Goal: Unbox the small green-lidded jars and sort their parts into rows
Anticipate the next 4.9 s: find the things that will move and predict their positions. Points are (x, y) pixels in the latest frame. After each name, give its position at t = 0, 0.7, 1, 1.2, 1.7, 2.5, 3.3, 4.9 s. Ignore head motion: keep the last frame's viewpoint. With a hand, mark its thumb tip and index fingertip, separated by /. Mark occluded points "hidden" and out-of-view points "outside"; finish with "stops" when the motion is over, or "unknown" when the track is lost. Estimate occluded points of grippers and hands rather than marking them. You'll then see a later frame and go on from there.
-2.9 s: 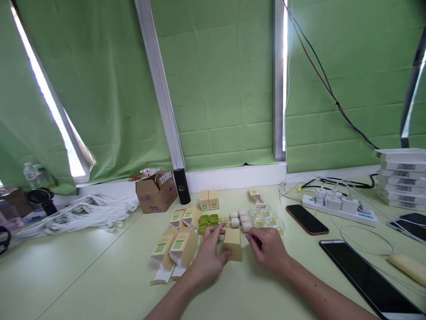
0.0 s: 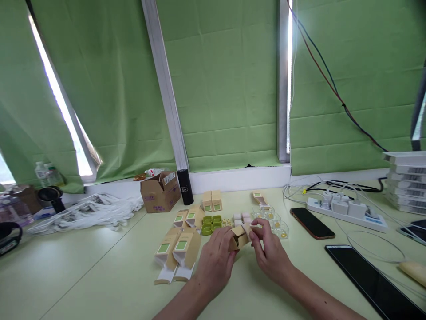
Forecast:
small tan carton with green label: (240, 236) (240, 237) (238, 236) (238, 234) (237, 239) (234, 235) (215, 217) (248, 216)
green jar lid with gold loop: hidden (237, 238) (235, 237) (234, 237) (241, 239) (248, 231) (243, 250) (245, 256)
clear square jar base: hidden hidden hidden hidden hidden (242, 234) (242, 260) (245, 266)
left hand: (232, 249)/(237, 234) (233, 249)/(236, 226) (232, 248)/(233, 224) (232, 247)/(232, 222) (235, 249)/(240, 228) (231, 245)/(236, 224) (209, 220)/(213, 215) (239, 235)/(239, 212)
right hand: (252, 233)/(250, 228) (260, 237)/(245, 228) (255, 238)/(245, 232) (255, 238)/(248, 234) (245, 240)/(245, 243) (253, 224)/(254, 230) (246, 241)/(246, 246) (255, 220)/(249, 220)

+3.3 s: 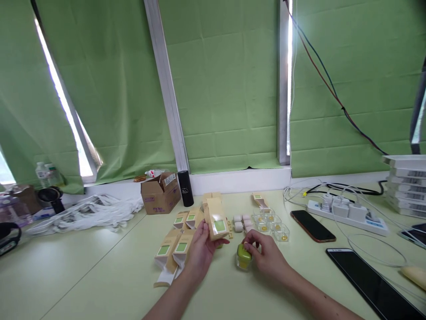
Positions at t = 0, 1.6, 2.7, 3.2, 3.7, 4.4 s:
small tan carton with green label: (216, 219) (248, 218) (246, 222) stops
left hand: (210, 222)/(214, 217) (240, 237)/(240, 214) (242, 242)/(239, 219) (237, 242)/(237, 219) (234, 234)/(234, 218) (238, 232)/(230, 214)
right hand: (246, 243)/(246, 248) (255, 223)/(250, 222) (249, 229)/(249, 221) (251, 227)/(251, 220) (253, 225)/(249, 219) (253, 224)/(246, 222)

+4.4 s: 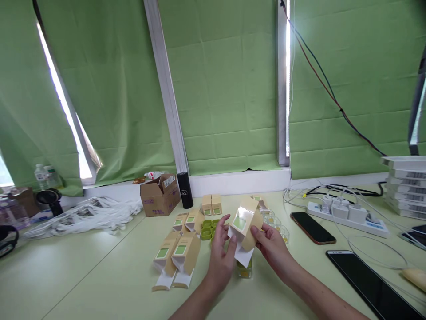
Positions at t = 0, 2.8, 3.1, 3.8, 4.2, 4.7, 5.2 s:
small tan carton with green label: (246, 226) (245, 200) (247, 200) stops
green jar lid with gold loop: (245, 265) (245, 265) (245, 265) (245, 265) (243, 259) (247, 231) (241, 236)
clear square jar base: (245, 273) (245, 273) (245, 273) (245, 273) (243, 270) (247, 239) (248, 236)
left hand: (237, 235)/(229, 216) (243, 199)/(240, 197) (247, 199)/(243, 197) (233, 200)/(237, 195) (222, 219)/(222, 225) (227, 227)/(229, 231) (237, 233)/(236, 232)
right hand: (253, 226)/(245, 224) (253, 227)/(250, 231) (252, 228)/(250, 231) (248, 241)/(249, 236) (249, 278)/(243, 257) (256, 236)/(246, 228) (246, 241)/(249, 223)

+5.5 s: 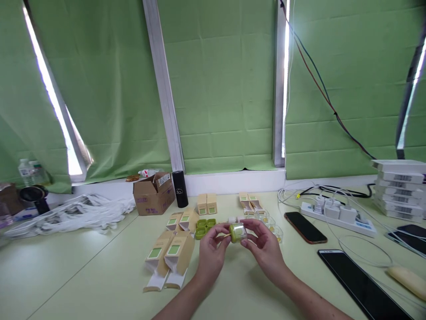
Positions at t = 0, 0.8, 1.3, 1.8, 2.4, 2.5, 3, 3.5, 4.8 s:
green jar lid with gold loop: (235, 233) (239, 239) (236, 239) (234, 240) (218, 227) (219, 228) (220, 229) (221, 230) (230, 242)
clear square jar base: (242, 231) (245, 238) (242, 240) (240, 240) (241, 238) (243, 236) (259, 223) (260, 232) hidden
white inner jar cup: hidden hidden hidden hidden (224, 227) (225, 227) (226, 229) (227, 230) (236, 243)
left hand: (231, 236)/(229, 236) (230, 242)/(236, 241) (228, 239)/(234, 242) (227, 237)/(233, 238) (215, 220)/(212, 227) (215, 221)/(212, 228) (217, 222)/(214, 229) (220, 223)/(215, 230) (229, 236)/(223, 241)
right hand: (242, 239)/(244, 225) (249, 246)/(243, 226) (242, 249)/(237, 228) (240, 252)/(234, 233) (248, 248)/(240, 230) (247, 244)/(242, 225) (263, 228)/(259, 232) (270, 238)/(264, 242) (246, 245)/(233, 237)

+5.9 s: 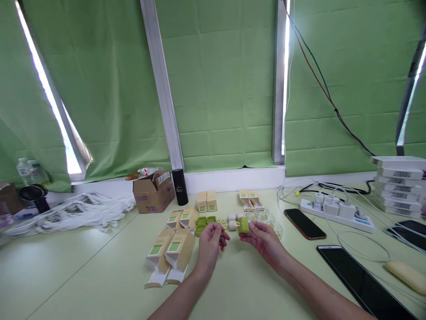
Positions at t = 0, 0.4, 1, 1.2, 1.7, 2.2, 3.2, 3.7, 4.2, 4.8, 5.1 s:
green jar lid with gold loop: (244, 226) (233, 231) (233, 234) (233, 234) (232, 233) (234, 231) (217, 218) (215, 218) (215, 218) (221, 220) (226, 223)
white inner jar cup: (244, 234) (241, 233) (240, 236) (240, 236) (239, 234) (242, 232) (250, 222) (239, 224) (233, 233) stops
left hand: (224, 223)/(222, 234) (237, 235)/(233, 224) (238, 238)/(238, 227) (238, 237)/(239, 228) (236, 235)/(238, 229) (237, 239)/(236, 226) (218, 222)/(211, 212) (215, 222)/(209, 213) (216, 222)/(210, 213) (222, 227)/(215, 215) (227, 230)/(221, 221)
right hand: (249, 224)/(246, 227) (243, 238)/(238, 229) (243, 241)/(236, 230) (244, 240)/(236, 231) (245, 240)/(235, 229) (244, 235)/(239, 227) (248, 226)/(248, 215) (243, 228)/(237, 217) (242, 236)/(232, 231) (243, 227)/(234, 219) (236, 242)/(233, 220)

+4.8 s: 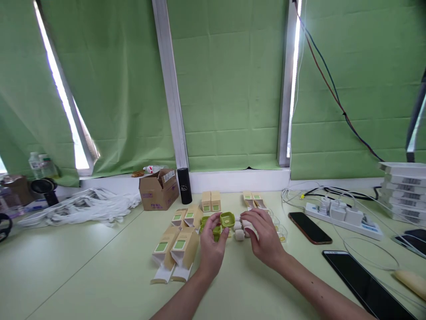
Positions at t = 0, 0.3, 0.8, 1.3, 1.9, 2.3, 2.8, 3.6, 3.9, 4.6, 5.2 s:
green jar lid with gold loop: (227, 220) (233, 223) (242, 232) (244, 233) (244, 235) (244, 237) (242, 236) (239, 234) (241, 238) stops
left hand: (229, 226)/(221, 215) (234, 230)/(228, 220) (241, 233)/(245, 239) (238, 233)/(238, 227) (236, 233)/(237, 236) (238, 235)/(241, 239) (237, 233)/(236, 221) (240, 243)/(239, 227) (239, 246)/(244, 231) stops
right hand: (249, 228)/(240, 220) (242, 243)/(240, 220) (243, 239)/(244, 226) (246, 241)/(242, 225) (247, 244)/(240, 227) (247, 245)/(240, 226) (248, 243)/(239, 225) (252, 236)/(241, 232) (251, 236)/(242, 236) (251, 235)/(246, 241) (252, 236)/(248, 244)

